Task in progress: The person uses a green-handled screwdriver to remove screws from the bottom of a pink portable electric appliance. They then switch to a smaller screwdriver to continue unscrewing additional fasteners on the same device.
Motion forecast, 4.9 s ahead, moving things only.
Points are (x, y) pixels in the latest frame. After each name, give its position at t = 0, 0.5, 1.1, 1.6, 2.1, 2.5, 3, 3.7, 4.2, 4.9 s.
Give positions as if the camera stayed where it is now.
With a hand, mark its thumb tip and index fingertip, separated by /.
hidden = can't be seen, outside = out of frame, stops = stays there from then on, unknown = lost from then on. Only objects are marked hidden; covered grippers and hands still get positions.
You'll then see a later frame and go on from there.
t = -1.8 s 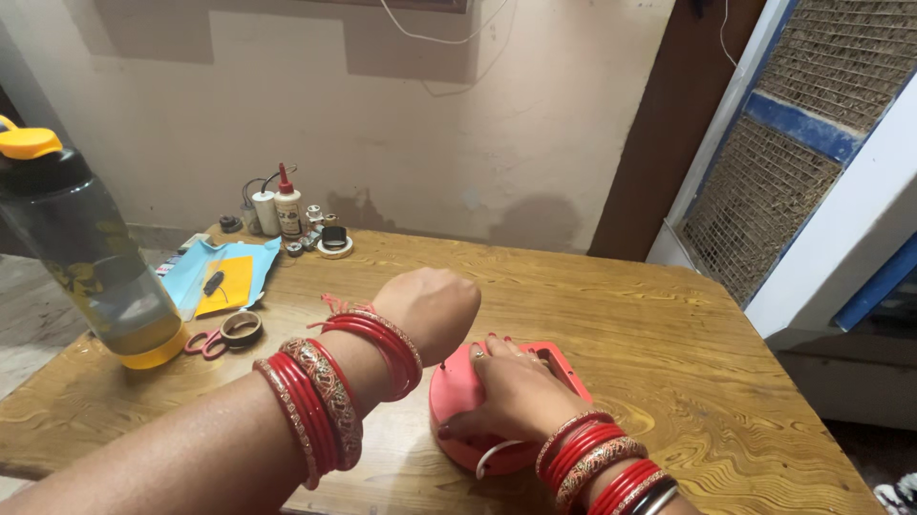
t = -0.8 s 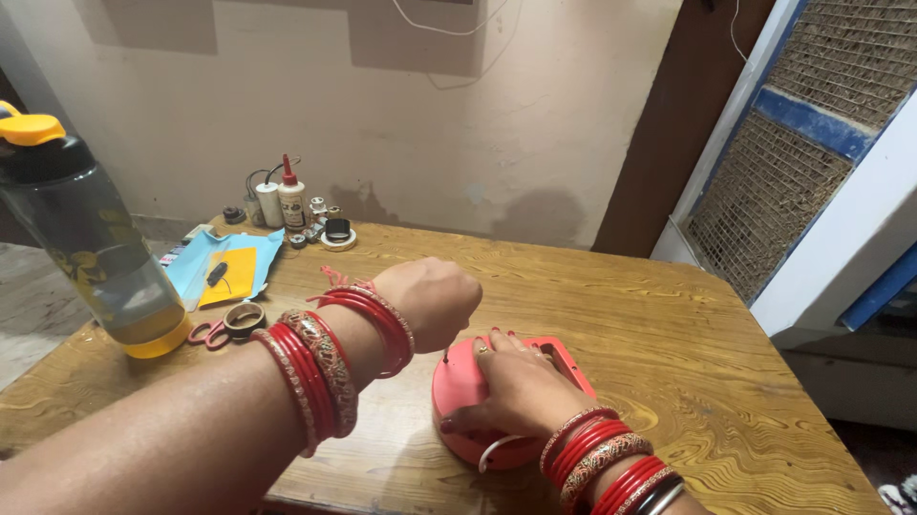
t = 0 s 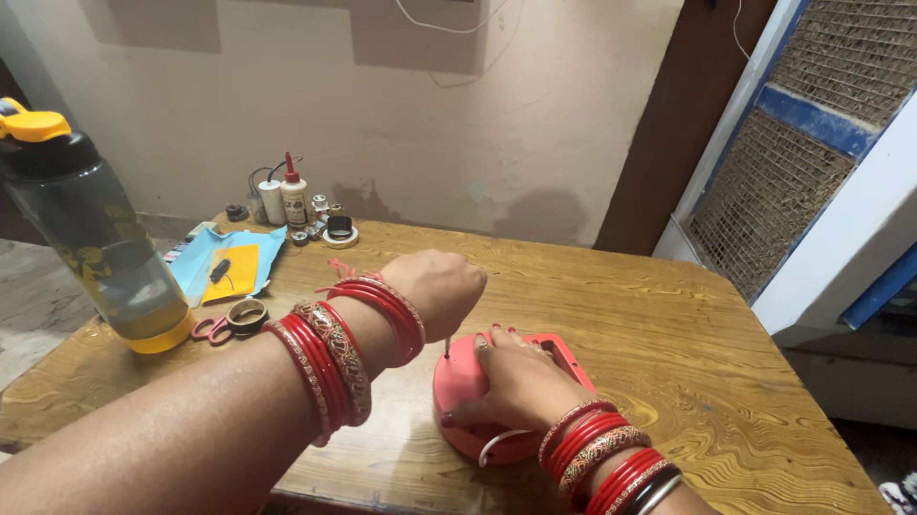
left hand: (448, 305)/(448, 303) (487, 292)/(460, 312) (470, 301)/(460, 301) (462, 280)/(456, 292) (453, 293)/(443, 285) (475, 285)/(458, 289) (440, 290)/(437, 285) (459, 279)/(433, 280) (493, 293)/(466, 286) (480, 272)/(439, 285)

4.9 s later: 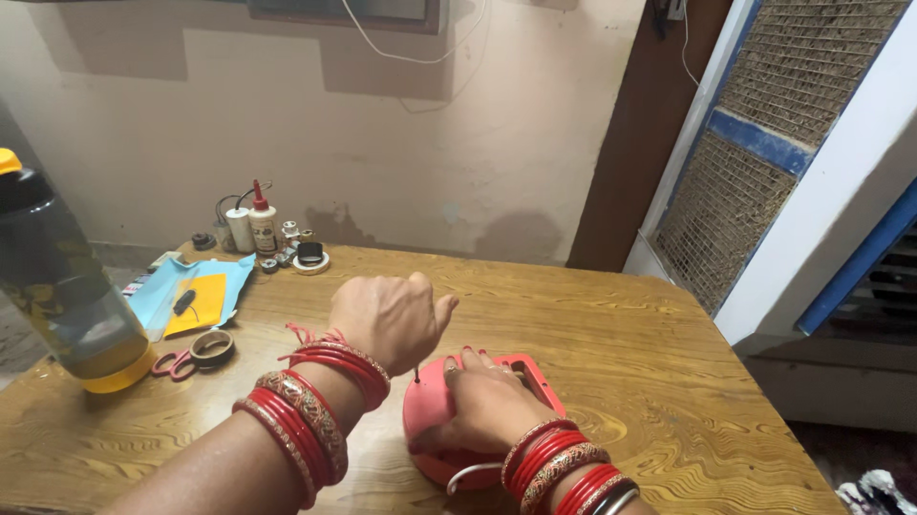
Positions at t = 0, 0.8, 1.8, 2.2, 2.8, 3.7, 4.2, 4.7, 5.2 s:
left hand: (446, 300)/(406, 314) (461, 319)/(434, 322) (455, 312)/(433, 303) (446, 312)/(441, 315) (464, 310)/(439, 297) (467, 313)/(444, 302) (454, 342)/(453, 314) (469, 312)/(447, 306) (456, 338)/(450, 325)
right hand: (417, 450)/(456, 384) (415, 448)/(459, 386) (415, 446)/(459, 386) (419, 450)/(455, 379) (416, 450)/(458, 381) (413, 450)/(459, 369) (420, 450)/(440, 357) (417, 450)/(458, 381) (421, 444)/(436, 374)

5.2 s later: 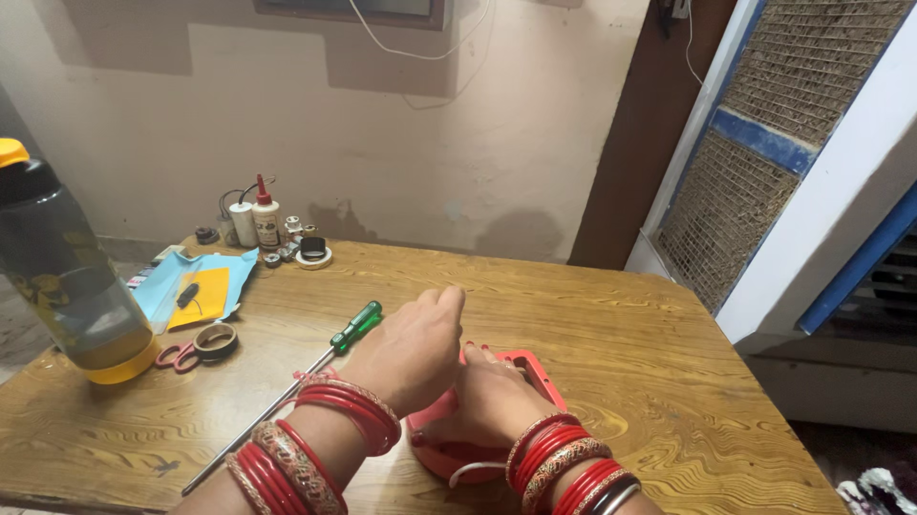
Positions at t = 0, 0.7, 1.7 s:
left hand: (454, 334)/(448, 320) (451, 301)/(428, 281) (446, 300)/(425, 284)
right hand: (418, 439)/(433, 370) (413, 442)/(457, 383) (400, 432)/(459, 377)

